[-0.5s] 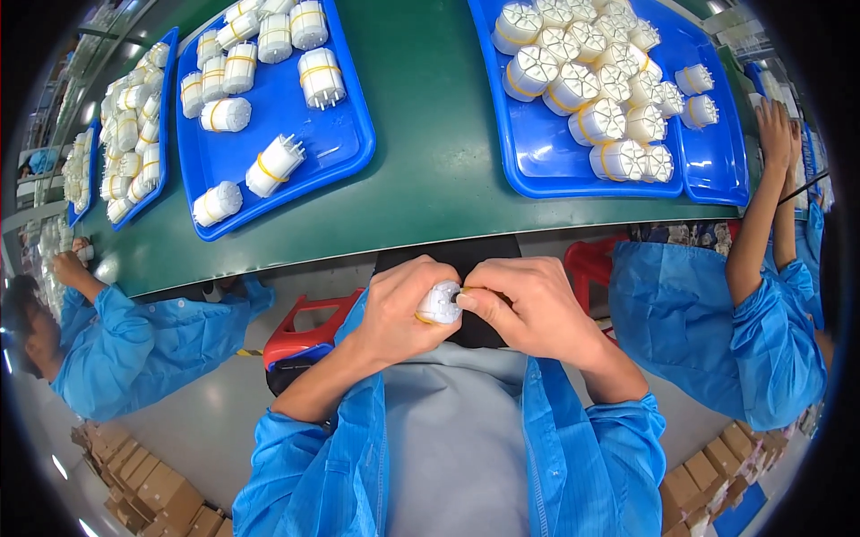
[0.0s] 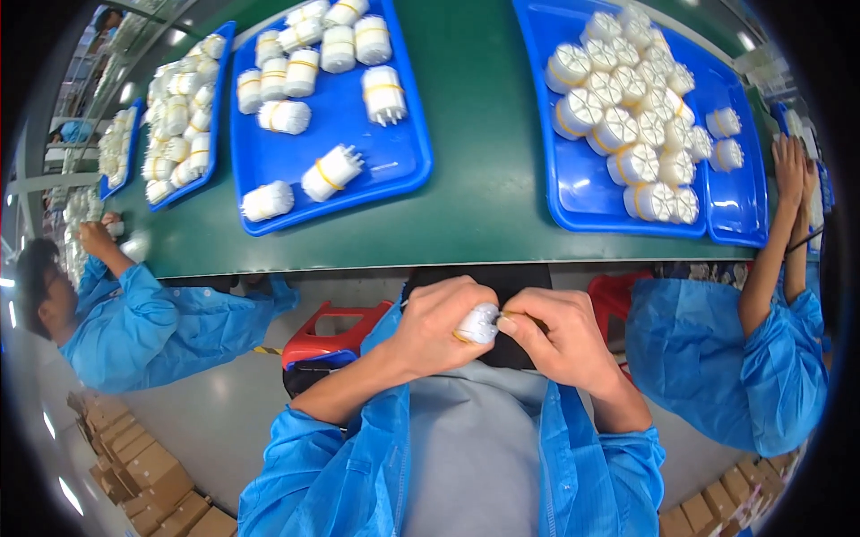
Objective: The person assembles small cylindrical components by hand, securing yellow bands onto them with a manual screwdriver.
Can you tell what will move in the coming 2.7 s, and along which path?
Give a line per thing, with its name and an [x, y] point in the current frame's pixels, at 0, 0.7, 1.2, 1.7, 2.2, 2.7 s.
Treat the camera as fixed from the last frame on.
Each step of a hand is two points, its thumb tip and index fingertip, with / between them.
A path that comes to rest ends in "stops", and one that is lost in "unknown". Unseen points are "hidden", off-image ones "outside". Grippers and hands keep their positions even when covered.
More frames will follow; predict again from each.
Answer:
white cylindrical bundle with yellow band: [476, 324] [301, 119] [339, 130] stops
white cylindrical bundle with yellow band: [649, 201] [649, 201] [653, 225] [519, 273] [497, 303] [493, 306]
small yellow-handled screwdriver: [503, 318] [623, 259] [682, 270] [592, 286] [647, 317] [637, 312]
left hand: [491, 328]/[491, 304] [320, 141]/[286, 85] [461, 269]/[448, 204] [515, 296]/[526, 226] [483, 306]/[527, 272] [462, 293]/[529, 267]
right hand: [503, 323]/[511, 321] [594, 246]/[611, 240] [658, 242]/[676, 216] [583, 291]/[565, 267] [690, 302]/[629, 336] [674, 291]/[620, 331]

